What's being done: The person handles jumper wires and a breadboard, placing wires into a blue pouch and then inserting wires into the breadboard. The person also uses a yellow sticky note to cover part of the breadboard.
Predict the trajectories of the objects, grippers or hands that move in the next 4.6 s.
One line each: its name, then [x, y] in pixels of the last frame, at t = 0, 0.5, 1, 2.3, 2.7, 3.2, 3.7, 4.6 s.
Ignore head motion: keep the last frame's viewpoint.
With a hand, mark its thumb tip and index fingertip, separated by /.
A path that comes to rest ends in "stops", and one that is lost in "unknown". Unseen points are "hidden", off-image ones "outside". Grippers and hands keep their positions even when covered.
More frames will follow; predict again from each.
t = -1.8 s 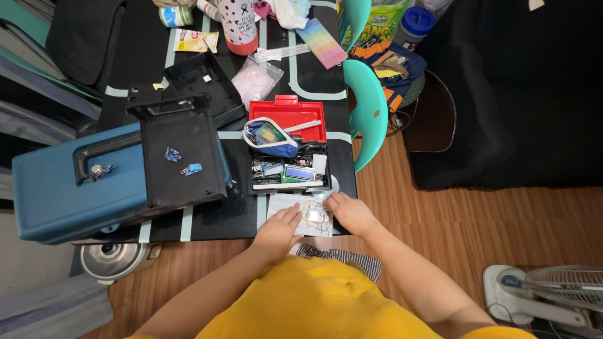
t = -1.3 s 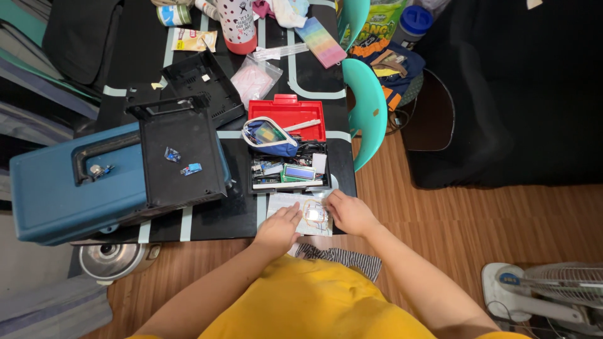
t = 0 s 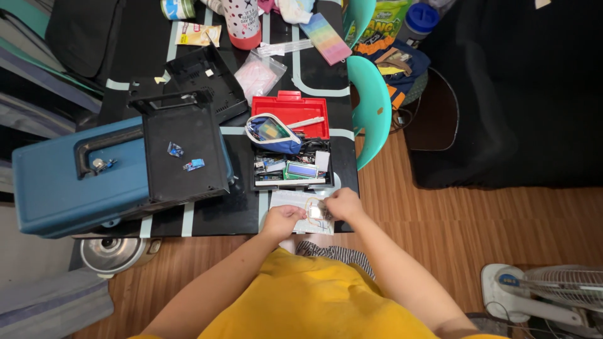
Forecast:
bunch of thin colored jumper wires: [315, 212] [315, 209] [316, 204] [301, 213] stops
left hand: [299, 214]/[305, 214] [300, 211]/[306, 212] [305, 204]/[309, 203] [296, 211]/[293, 210] stops
right hand: [326, 203]/[329, 205] [333, 204]/[329, 209] [331, 199]/[329, 200] [324, 202]/[328, 203] [325, 203]/[330, 196] [329, 200]/[332, 201] [333, 205]/[326, 202] [313, 224]/[316, 222]

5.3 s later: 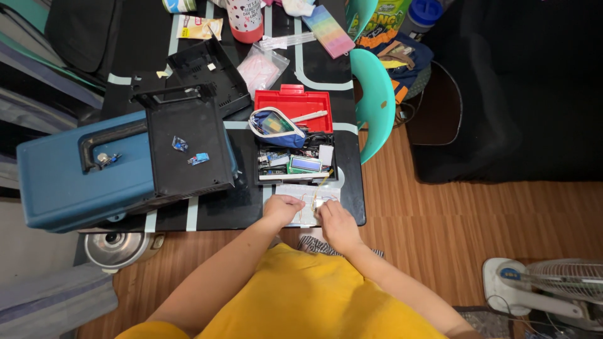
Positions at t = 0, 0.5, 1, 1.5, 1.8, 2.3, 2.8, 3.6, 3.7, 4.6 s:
bunch of thin colored jumper wires: [306, 204] [307, 205] [309, 204] [317, 197] [319, 196] [316, 200] [313, 196] [318, 193] [318, 195] [314, 198]
left hand: [302, 206]/[301, 204] [302, 206]/[301, 205] [303, 204]/[303, 203] [314, 194]/[313, 192] [320, 194]/[318, 192] [314, 200]/[311, 199] [314, 199]/[311, 198] [320, 195]/[318, 194] [320, 198]/[318, 197] [308, 200]/[310, 202]
right hand: [315, 213]/[322, 215] [334, 215]/[336, 216] [330, 222]/[333, 222] [323, 198]/[320, 199] [321, 197]/[319, 198] [329, 222]/[333, 222] [336, 210]/[339, 204] [328, 199]/[326, 203] [326, 201]/[325, 204] [330, 209]/[332, 209]

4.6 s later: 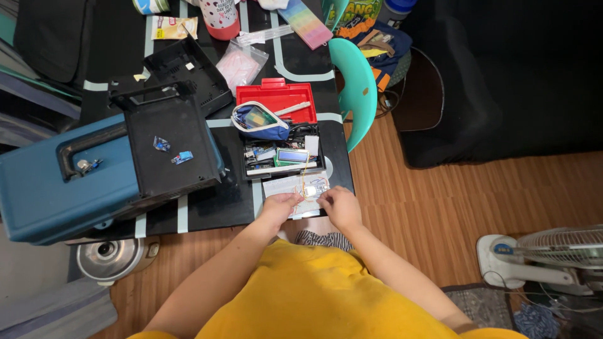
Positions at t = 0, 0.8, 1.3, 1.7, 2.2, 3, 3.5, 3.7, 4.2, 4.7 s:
left hand: [297, 195]/[299, 197] [307, 191]/[305, 190] [308, 194]/[307, 194] [299, 194]/[301, 196] [299, 190]/[301, 193] [312, 191]/[311, 192] [313, 191]/[313, 188] [314, 188]/[316, 186] [307, 191]/[309, 191] [296, 193]/[297, 195]
right hand: [320, 201]/[322, 202] [315, 194]/[314, 197] [313, 200]/[315, 200] [329, 208]/[332, 206] [333, 205]/[335, 207] [324, 193]/[323, 192] [314, 188]/[318, 193] [315, 186]/[318, 192] [318, 190]/[324, 192] [331, 202]/[332, 204]

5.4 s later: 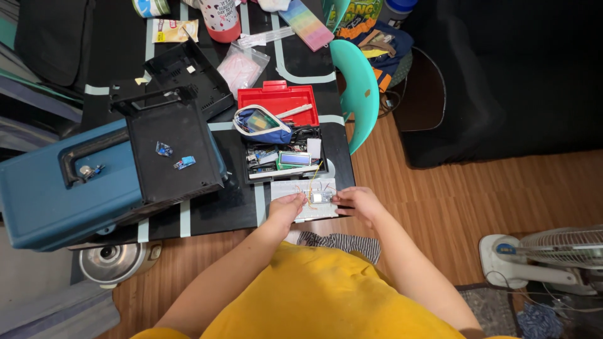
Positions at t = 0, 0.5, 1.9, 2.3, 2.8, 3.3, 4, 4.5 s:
right hand: [339, 192]/[338, 195] [343, 190]/[342, 193] [316, 189]/[314, 186] [308, 188]/[314, 184] [307, 186]/[316, 188] [310, 196]/[311, 197] stops

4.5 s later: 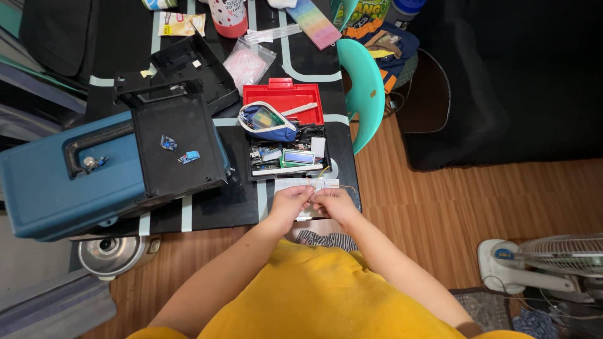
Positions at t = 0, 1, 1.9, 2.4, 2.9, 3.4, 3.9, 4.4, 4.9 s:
bunch of thin colored jumper wires: [311, 193] [305, 193] [311, 187] [299, 195] [298, 195] [301, 195] [299, 191] [300, 192] [305, 189]
left hand: [309, 188]/[309, 188] [301, 191]/[302, 193] [308, 186]/[309, 183] [294, 192]/[296, 191] [295, 192]/[296, 192] [298, 193]/[299, 192] [296, 189]/[297, 188] [297, 188]/[296, 188] [300, 185]/[300, 186]
right hand: [314, 199]/[313, 200] [325, 187]/[325, 184] [310, 179]/[317, 190] [316, 204]/[318, 194] [319, 192]/[320, 192] [314, 191]/[319, 193] [315, 187]/[324, 191] [317, 191]/[322, 195] [311, 187]/[309, 188]

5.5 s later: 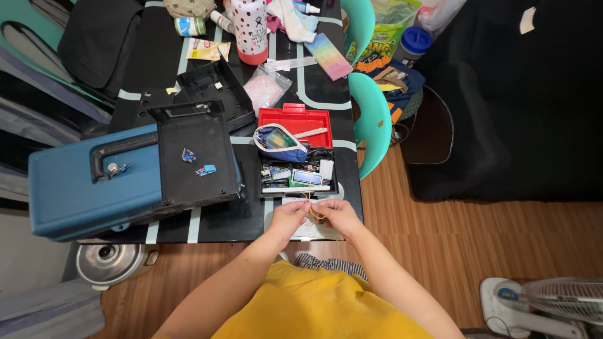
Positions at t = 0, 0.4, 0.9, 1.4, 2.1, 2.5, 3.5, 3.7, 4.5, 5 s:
bunch of thin colored jumper wires: [312, 207] [315, 211] [311, 211] [304, 213] [310, 210] [311, 210] [301, 212] stops
left hand: [307, 204]/[307, 203] [309, 209]/[311, 208] [306, 208]/[308, 208] [299, 209]/[297, 209] [306, 209]/[308, 208] [306, 209]/[310, 207] [298, 209]/[296, 209] [295, 212]/[297, 210] [298, 210]/[299, 211] [297, 206]/[295, 207]
right hand: [316, 209]/[314, 208] [315, 211]/[319, 208] [318, 204]/[320, 206] [331, 214]/[333, 213] [315, 214]/[313, 212] [312, 208]/[320, 209] [331, 212]/[331, 214] [329, 212]/[332, 211] [325, 207]/[331, 210] [331, 204]/[330, 206]

